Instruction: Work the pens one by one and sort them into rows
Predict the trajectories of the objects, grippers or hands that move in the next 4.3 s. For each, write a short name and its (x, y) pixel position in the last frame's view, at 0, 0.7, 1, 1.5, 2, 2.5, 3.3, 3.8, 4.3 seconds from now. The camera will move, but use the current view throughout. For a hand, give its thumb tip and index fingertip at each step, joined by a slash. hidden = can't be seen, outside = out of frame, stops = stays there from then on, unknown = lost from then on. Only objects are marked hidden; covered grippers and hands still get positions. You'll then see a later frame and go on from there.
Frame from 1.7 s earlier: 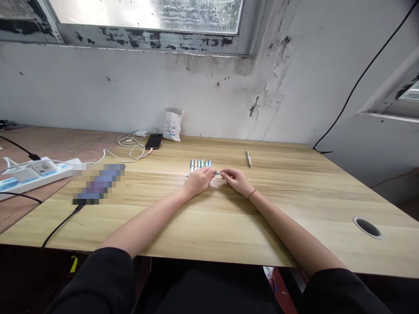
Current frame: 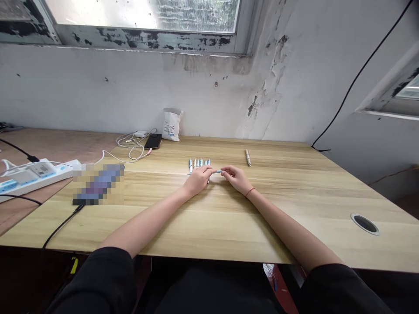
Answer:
left hand: (210, 175)/(217, 172) (209, 175)/(217, 172) (209, 175)/(217, 171) (209, 175)/(217, 172) (209, 175)/(217, 173) (209, 175)/(217, 172) (210, 176)/(217, 174) (207, 171)/(209, 169) (206, 169)/(211, 168)
right hand: (222, 172)/(221, 172) (223, 171)/(223, 178) (222, 172)/(222, 175) (222, 172)/(222, 174) (222, 173)/(222, 176) (222, 173)/(221, 175) (223, 174)/(222, 179) (225, 171)/(223, 172) (223, 175)/(224, 182)

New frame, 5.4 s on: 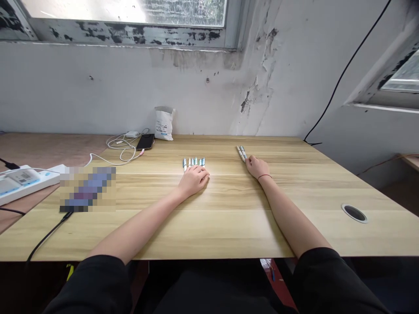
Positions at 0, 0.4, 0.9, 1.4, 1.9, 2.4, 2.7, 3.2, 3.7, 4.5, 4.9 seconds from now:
white pen with blue cap: (204, 164) (204, 164) (204, 164) (204, 164) (205, 168) (211, 172) (215, 166) (212, 171) (208, 173) (201, 176) (199, 176)
left hand: (208, 176)/(209, 176) (208, 176)/(209, 175) (207, 176)/(209, 176) (204, 172)/(207, 170) (199, 172)/(202, 167) (202, 173)/(204, 170) (201, 169)/(204, 161) (204, 173)/(212, 170) (207, 176)/(212, 172) (210, 176)/(210, 175) (207, 177)/(214, 172)
right hand: (246, 160)/(248, 163) (246, 160)/(248, 161) (238, 150)/(245, 149) (236, 151)/(242, 148) (202, 179)/(205, 177) (217, 184)/(216, 185) (224, 173)/(221, 171) (221, 172)/(218, 174) (220, 173)/(218, 172) (216, 176)/(215, 174) (217, 174)/(215, 174)

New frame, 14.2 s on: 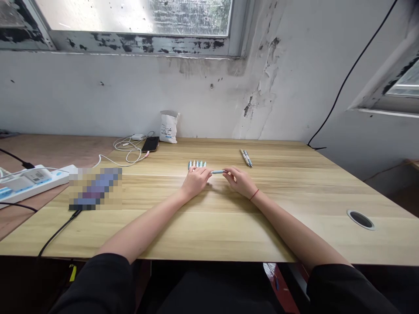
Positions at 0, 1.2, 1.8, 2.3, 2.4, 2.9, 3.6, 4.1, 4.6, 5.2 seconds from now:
white pen with blue cap: (214, 173) (259, 159) (245, 156) (247, 156) stops
white pen with green cap: (204, 165) (204, 165) (204, 165) (204, 165) (204, 165) (203, 170) (217, 175) (218, 172) (220, 175) (217, 176)
left hand: (210, 175)/(213, 172) (211, 179)/(213, 173) (210, 180)/(211, 179) (210, 180)/(211, 178) (210, 180)/(211, 177) (202, 173)/(205, 170) (202, 173)/(205, 174) (209, 173)/(212, 161) (209, 176)/(216, 173) (213, 179)/(214, 178)
right hand: (226, 174)/(223, 174) (260, 164)/(260, 168) (247, 158)/(252, 159) unknown

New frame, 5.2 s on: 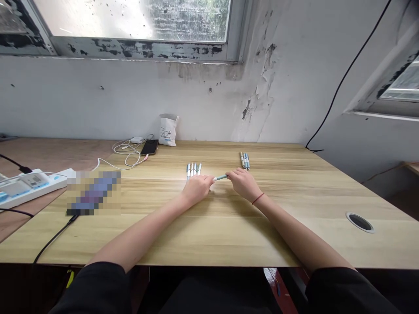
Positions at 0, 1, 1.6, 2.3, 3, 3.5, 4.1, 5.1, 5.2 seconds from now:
white pen with green cap: (216, 179) (209, 183) (206, 181) (203, 181) (202, 181) (203, 180) (202, 179) (206, 181) (206, 182)
right hand: (229, 177)/(226, 180) (221, 181)/(220, 182) (222, 179)/(221, 184) (222, 180)/(222, 179) (226, 177)/(221, 177) (223, 179)/(219, 179) (224, 177)/(224, 176) (222, 181)/(220, 179) (222, 181)/(220, 179)

